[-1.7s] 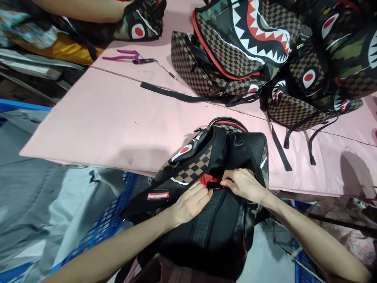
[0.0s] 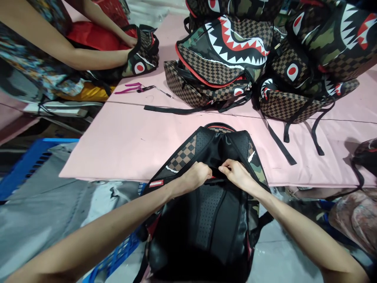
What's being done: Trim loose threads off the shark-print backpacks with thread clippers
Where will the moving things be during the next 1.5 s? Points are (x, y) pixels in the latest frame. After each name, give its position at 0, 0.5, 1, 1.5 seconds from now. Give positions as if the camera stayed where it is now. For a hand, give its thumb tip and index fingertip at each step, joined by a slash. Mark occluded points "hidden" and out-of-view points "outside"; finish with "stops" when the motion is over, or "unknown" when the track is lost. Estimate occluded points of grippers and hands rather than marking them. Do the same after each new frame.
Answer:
left hand: (210, 175)/(208, 181) (204, 173)/(206, 176) (184, 150)/(189, 153) (170, 121)/(175, 124)
right hand: (221, 168)/(220, 171) (219, 173)/(219, 176) (221, 168)/(221, 171) (225, 151)/(230, 144)

